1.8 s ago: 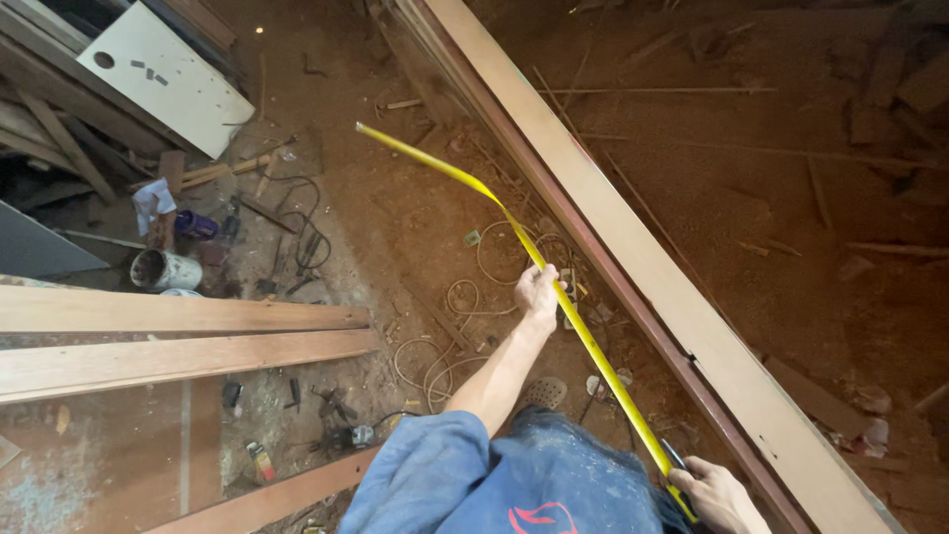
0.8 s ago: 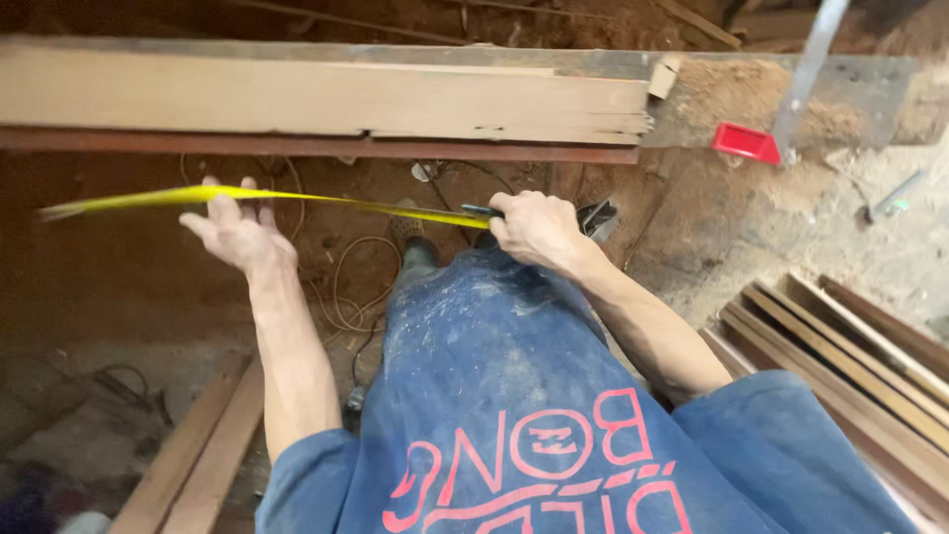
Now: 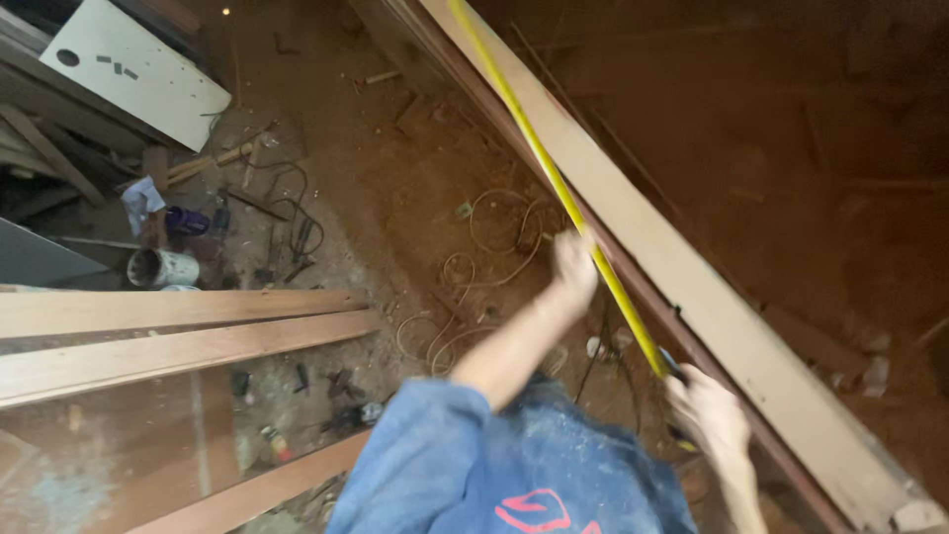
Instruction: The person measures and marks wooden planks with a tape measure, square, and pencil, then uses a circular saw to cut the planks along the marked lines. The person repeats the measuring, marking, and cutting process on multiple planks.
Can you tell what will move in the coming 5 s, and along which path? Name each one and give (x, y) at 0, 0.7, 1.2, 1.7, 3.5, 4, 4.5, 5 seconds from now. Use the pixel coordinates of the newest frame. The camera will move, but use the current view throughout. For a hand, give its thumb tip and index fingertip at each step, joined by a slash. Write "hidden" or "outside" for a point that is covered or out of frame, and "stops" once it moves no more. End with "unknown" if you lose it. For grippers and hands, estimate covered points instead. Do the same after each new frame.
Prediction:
yellow and black tape measure: (681, 423) (679, 398) (678, 373) (673, 379) outside outside outside outside
dark pencil: (672, 365) (672, 347) (665, 324) (663, 325) outside outside outside outside
left hand: (583, 231)/(591, 242) (539, 177)/(546, 184) (555, 195)/(557, 205) (555, 197)/(556, 206) (824, 505)/(836, 500) (820, 513)/(829, 508) unknown
right hand: (676, 383)/(684, 374) (673, 363)/(679, 363) (663, 336)/(671, 332) (662, 337)/(667, 335) outside outside outside outside

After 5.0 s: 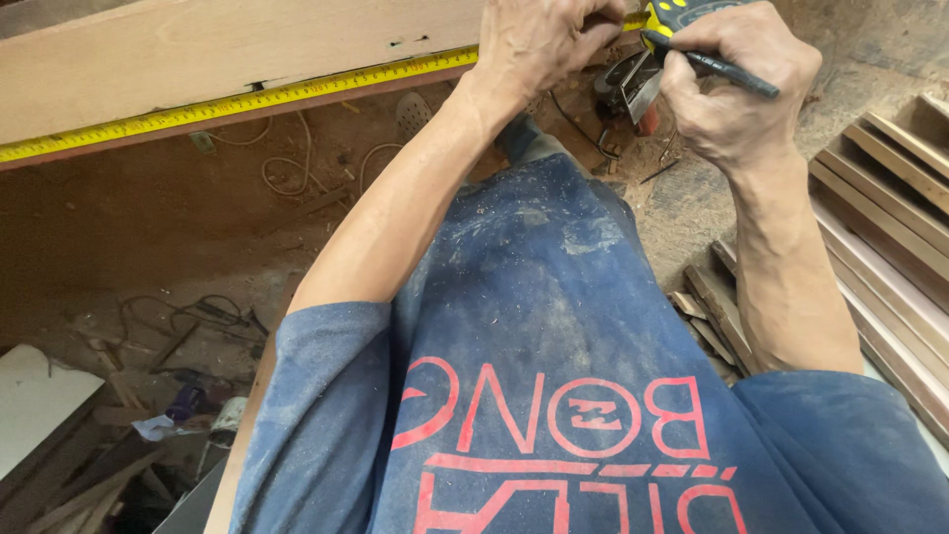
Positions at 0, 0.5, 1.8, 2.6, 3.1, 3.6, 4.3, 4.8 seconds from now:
yellow and black tape measure: (682, 15) (683, 10) (689, 4) outside outside (669, 10) outside outside
dark pencil: (715, 65) (699, 59) (718, 50) outside outside (704, 14) hidden hidden
steel square with red handle: hidden hidden outside outside outside outside outside (848, 8)
left hand: (618, 30)/(612, 12) (626, 29)/(615, 11) (625, 28)/(615, 11) (477, 5)/(439, 10) (413, 50)/(364, 66) (501, 42)/(450, 58) outside outside
right hand: (696, 62)/(681, 49) (685, 58)/(669, 43) (699, 42)/(689, 34) outside outside (658, 47)/outside outside (824, 31)/(810, 51)

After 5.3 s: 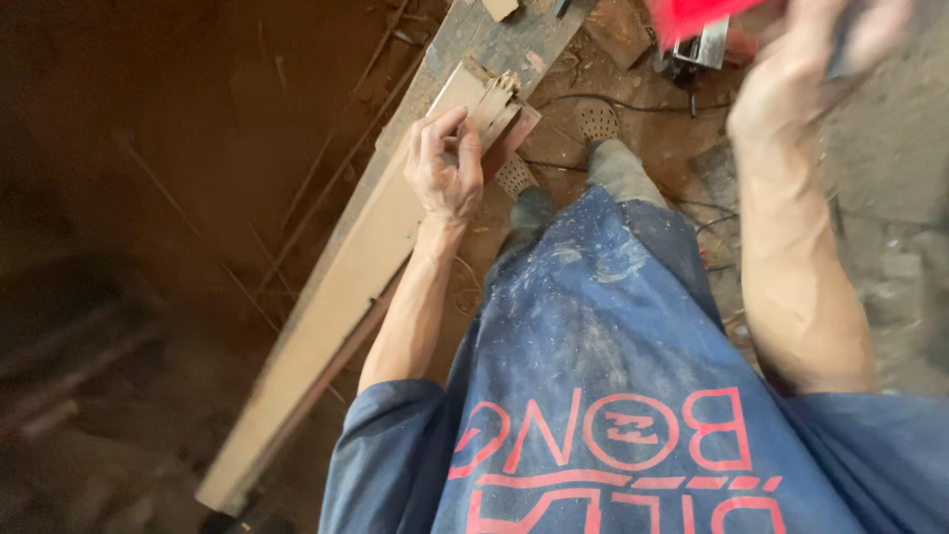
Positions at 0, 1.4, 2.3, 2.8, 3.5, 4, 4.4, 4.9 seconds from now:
dark pencil: (842, 42) hidden (596, 161) (620, 159) (571, 162) (558, 137) (544, 112) (560, 130)
steel square with red handle: (697, 15) (450, 75) stops
left hand: (469, 126)/(459, 113) (504, 190)/(499, 124) stops
right hand: (782, 18)/(783, 11) (539, 154)/(542, 150) (598, 163)/(586, 149) (580, 142)/(575, 152) (525, 159)/(552, 182) (569, 133)/(569, 142) (536, 110)/(539, 104) (546, 119)/(547, 117)

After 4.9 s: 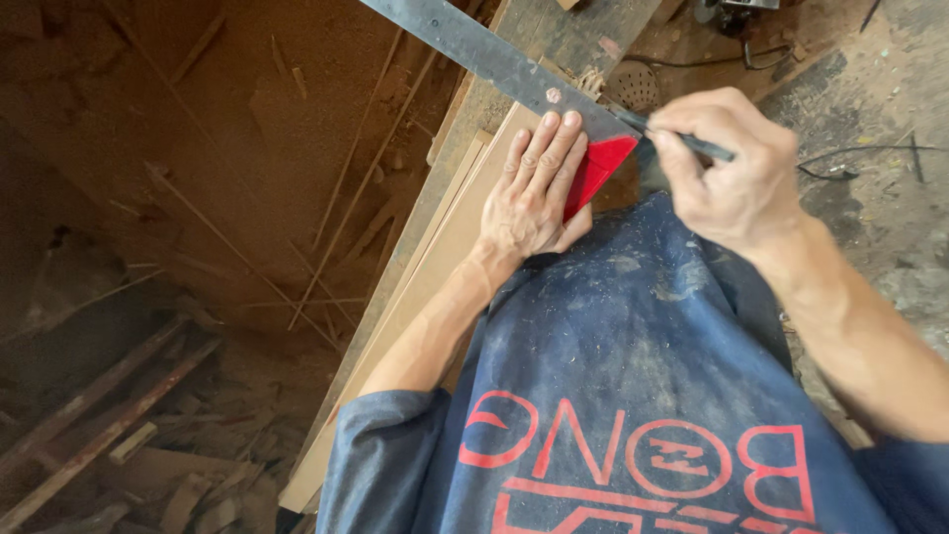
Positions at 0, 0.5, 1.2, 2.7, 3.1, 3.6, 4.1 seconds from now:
dark pencil: (676, 136) (702, 136) (684, 146) (670, 125) (657, 121) (659, 121) (693, 152)
right hand: (658, 126)/(658, 123) (679, 134)/(678, 132) (672, 146)/(675, 132) (655, 118)/(659, 105) (642, 115)/(644, 106) (655, 116)/(659, 108) (681, 151)/(685, 137)

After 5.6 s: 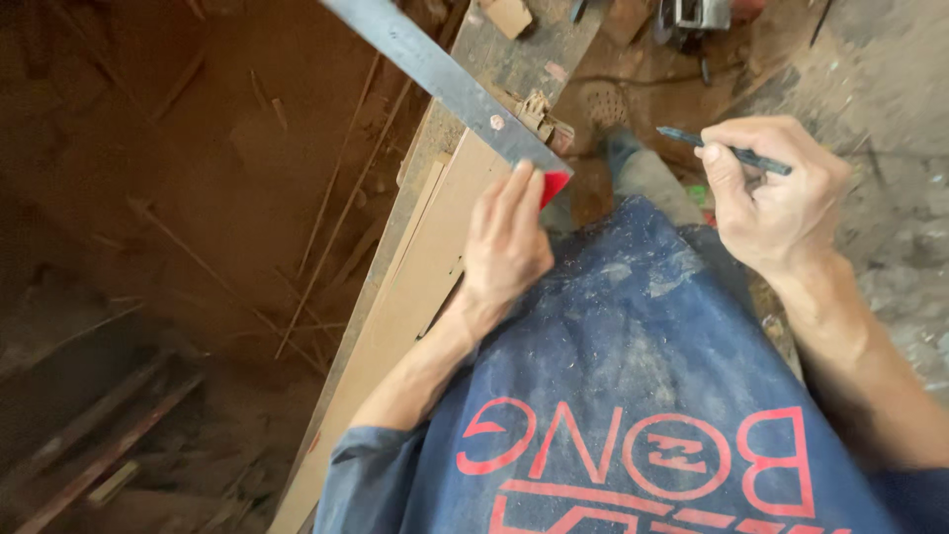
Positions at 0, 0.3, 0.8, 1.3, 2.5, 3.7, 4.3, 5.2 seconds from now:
dark pencil: (725, 150) (723, 217) (695, 253) (675, 234) (683, 128) (589, 118) (531, 91) (576, 97)
steel square with red handle: (477, 108) (335, 95) (546, 118) (547, 120) (519, 142) (519, 137) stops
left hand: (523, 225)/(525, 170) (329, 191)/(305, 180) (450, 120)/(444, 87) (459, 126)/(448, 102) (455, 130)/(442, 112) stops
right hand: (715, 147)/(717, 139) (717, 159)/(720, 157) (734, 171)/(731, 167) (709, 165)/(705, 159) (658, 155)/(649, 149) (592, 141)/(590, 134) (548, 110)/(547, 104) (561, 129)/(561, 121)

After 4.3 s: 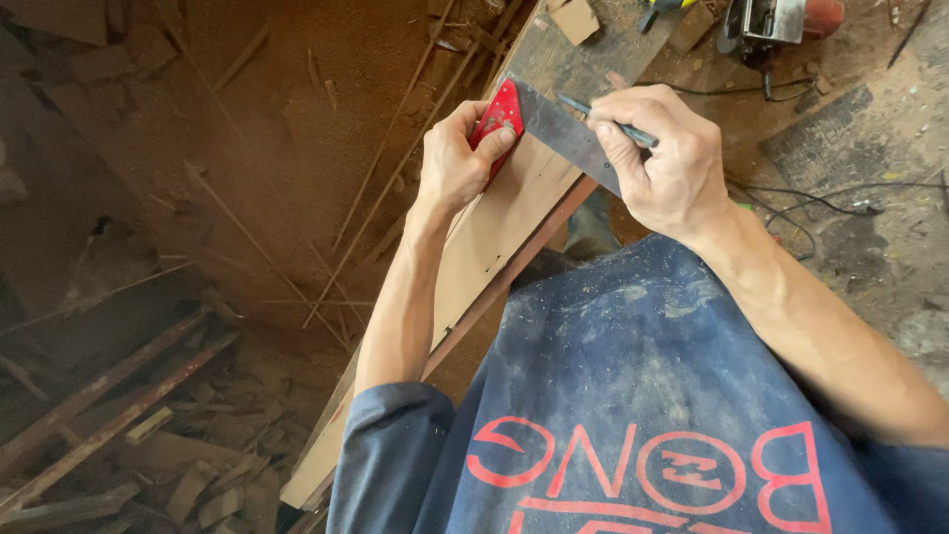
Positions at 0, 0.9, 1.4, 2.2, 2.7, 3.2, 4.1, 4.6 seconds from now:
dark pencil: (608, 120) (654, 133) (648, 144) (791, 340) (906, 153) (742, 77) outside hidden
steel square with red handle: (564, 133) (564, 139) (573, 140) (807, 209) (823, 111) (745, 59) outside outside
red and silver circular saw: (771, 22) (771, 22) (771, 22) (771, 22) (771, 22) (771, 22) (778, 4) (844, 57)
left hand: (511, 134)/(499, 111) (510, 133)/(497, 111) (511, 131)/(497, 110) (713, 273)/(694, 251) (737, 227)/(719, 209) (774, 114)/(763, 111) (761, 111)/(756, 107) (720, 204)/(715, 199)
right hand: (607, 123)/(607, 118) (618, 143)/(620, 136) (638, 145)/(638, 141) (775, 227)/(767, 247) (782, 152)/(802, 173) (703, 107)/(710, 107) (745, 94)/(749, 89) (827, 96)/(831, 97)

